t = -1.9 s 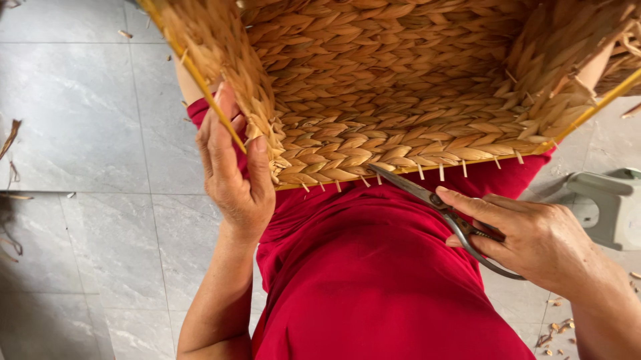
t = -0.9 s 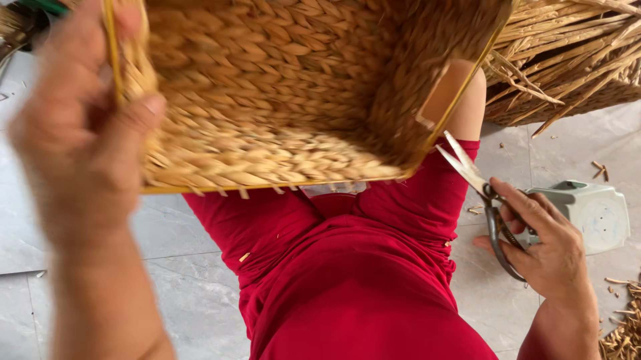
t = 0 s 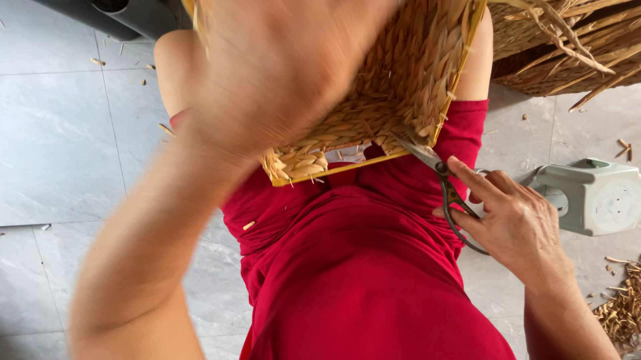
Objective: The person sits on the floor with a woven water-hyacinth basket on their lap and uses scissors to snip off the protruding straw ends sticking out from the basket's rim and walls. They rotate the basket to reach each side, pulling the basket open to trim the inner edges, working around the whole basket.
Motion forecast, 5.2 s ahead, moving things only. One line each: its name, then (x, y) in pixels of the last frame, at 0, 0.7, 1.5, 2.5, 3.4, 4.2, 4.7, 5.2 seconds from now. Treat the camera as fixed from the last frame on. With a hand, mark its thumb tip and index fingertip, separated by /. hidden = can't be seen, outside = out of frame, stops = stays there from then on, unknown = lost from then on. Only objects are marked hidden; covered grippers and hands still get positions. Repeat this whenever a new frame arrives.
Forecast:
woven water-hyacinth basket: (376, 75) (337, 70) (329, 77) (328, 61) (327, 55) (336, 64) stops
metal scissors: (443, 172) (428, 165) (409, 170) (404, 160) (381, 142) (374, 139) (372, 136) (370, 135)
left hand: (336, 59)/(364, 27) (369, 134)/(364, 129) (359, 188)/(360, 186) (338, 97)/(346, 95) (338, 98)/(344, 91) (296, 119)/(293, 118) (291, 115)/(290, 113) (291, 117)/(292, 113)
right hand: (453, 214)/(453, 161) (448, 210)/(439, 154) (425, 208)/(419, 159) (419, 211)/(417, 153) (381, 166)/(393, 125) (377, 164)/(384, 126) stops

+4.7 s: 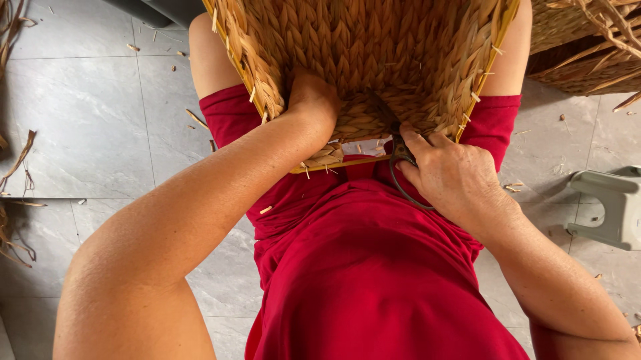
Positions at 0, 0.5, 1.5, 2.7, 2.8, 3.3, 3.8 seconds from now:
woven water-hyacinth basket: (361, 55) (362, 56) (373, 65) (388, 57) stops
metal scissors: (398, 137) (395, 136) (390, 147) (369, 145) (369, 146) (366, 146) (379, 158)
left hand: (314, 111)/(314, 109) (314, 114)/(315, 110) (320, 114)/(323, 106) (324, 122)/(332, 106) (324, 123)/(332, 106) (320, 124)/(327, 109) (328, 115)/(332, 100)
right hand: (400, 166)/(408, 125) (400, 167)/(407, 128) (408, 180)/(404, 142) (378, 159)/(362, 134) (381, 162)/(366, 140) (377, 162)/(358, 135) (393, 174)/(379, 143)

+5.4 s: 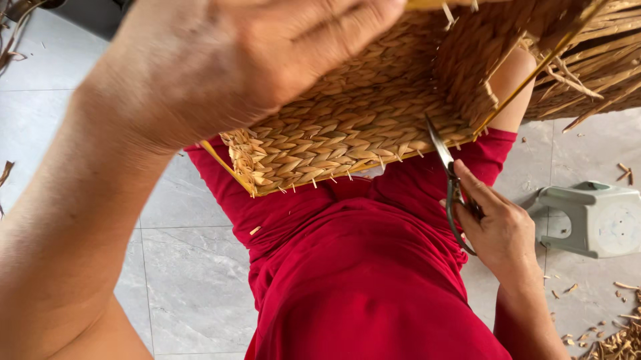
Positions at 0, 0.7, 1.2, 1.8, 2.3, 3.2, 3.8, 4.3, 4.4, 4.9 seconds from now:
woven water-hyacinth basket: (381, 70) (353, 86) (355, 86) (346, 91) (345, 92) (351, 97) (357, 120) (365, 104) (360, 100) (355, 110)
metal scissors: (450, 172) (441, 180) (388, 165) (381, 181) (415, 173) (371, 163) (378, 182) (387, 186) (385, 183) (376, 169)
left hand: (325, 25)/outside (362, 127)/(352, 111) (350, 122)/(341, 121) (333, 98)/(328, 88) (334, 108)/(330, 110) (343, 122)/(337, 116) (226, 196)/(224, 194) (316, 156)/(330, 138) (324, 140)/(325, 130) (312, 131)/(308, 132)
right hand: (456, 203)/(459, 161) (440, 208)/(449, 168) (402, 199)/(396, 152) (397, 211)/(387, 168) (427, 206)/(425, 161) (382, 190)/(377, 155) (390, 215)/(384, 172) (398, 217)/(392, 176) (397, 217)/(391, 176) (390, 204)/(382, 159)

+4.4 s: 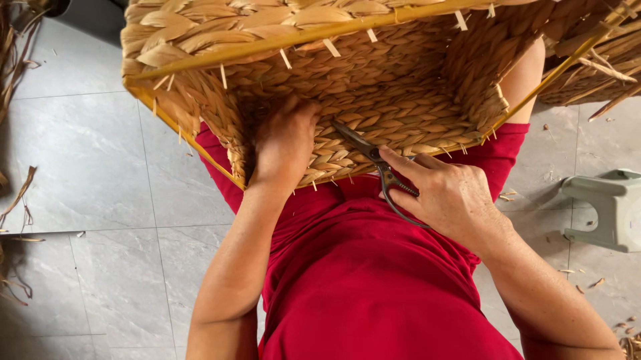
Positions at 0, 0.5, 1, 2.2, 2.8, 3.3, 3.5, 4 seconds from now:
woven water-hyacinth basket: (351, 70) (346, 82) (347, 81) (352, 87) (343, 79) (340, 75) stops
metal scissors: (379, 157) (369, 143) (348, 145) (344, 145) (344, 147) (387, 129) (392, 120) (388, 117)
left hand: (316, 116)/(318, 106) (304, 108)/(300, 109) (304, 108)/(301, 107) (300, 104)/(295, 101) (298, 106)/(294, 104) (312, 115)/(324, 104) (307, 118)/(325, 76) (308, 118)/(326, 76)
right hand: (392, 192)/(384, 149) (385, 178)/(374, 132) (361, 167)/(349, 130) (355, 170)/(350, 134) (348, 167)/(341, 131) (408, 159)/(392, 121) (407, 147)/(397, 110) (402, 144)/(393, 109)

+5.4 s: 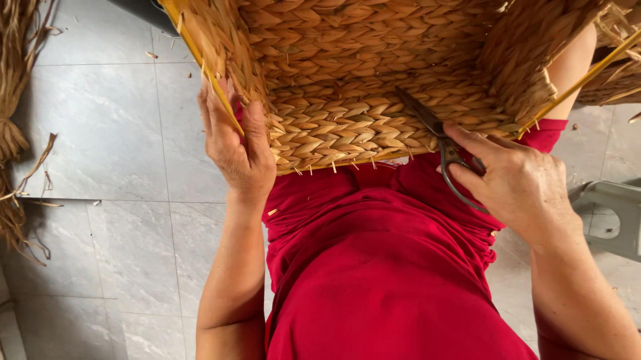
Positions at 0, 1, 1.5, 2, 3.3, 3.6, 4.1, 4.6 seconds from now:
woven water-hyacinth basket: (381, 60) (397, 60) (395, 59) (395, 48) (383, 5) outside (344, 14) (326, 45)
metal scissors: (442, 135) (376, 165) (348, 133) (363, 118) (367, 156) (423, 92) (411, 4) (381, 46)
left hand: (253, 97)/(220, 66) (278, 107)/(284, 92) (291, 84)/(290, 71) (295, 82)/(298, 62) (252, 86)/(217, 41) (241, 87)/(205, 42) (224, 113)/(186, 79) (216, 130)/(182, 99)
right hand: (454, 167)/(452, 126) (390, 203)/(384, 156) (358, 175)/(357, 123) (348, 127)/(338, 106) (375, 177)/(356, 143) (466, 121)/(414, 86) (442, 21)/(399, 12) (411, 69)/(368, 47)

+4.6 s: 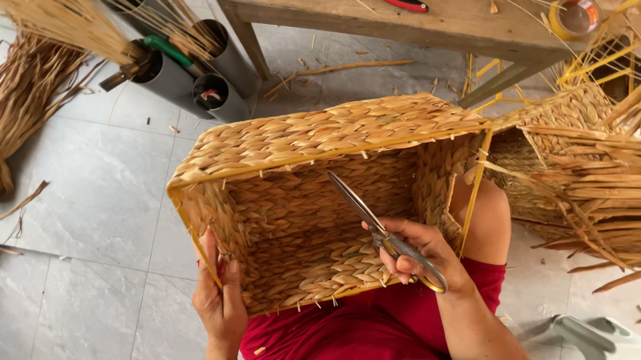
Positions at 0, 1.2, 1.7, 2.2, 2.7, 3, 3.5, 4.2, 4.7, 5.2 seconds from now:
woven water-hyacinth basket: (335, 205) hidden (276, 182) (351, 185) (306, 227) (309, 244) (312, 250) (323, 234) (330, 221) (322, 220)
metal scissors: (381, 232) (371, 232) (389, 215) (446, 205) (514, 268) (390, 289) (311, 258) (414, 300) (429, 318) (425, 317)
right hand: (403, 265)/(369, 222) (392, 265)/(365, 221) (399, 251)/(383, 205) (464, 248)/(431, 197) (522, 317)/(500, 261) (397, 330)/(397, 273) (330, 286)/(316, 247) (433, 354)/(419, 290) outside/(432, 306) outside/(426, 303)

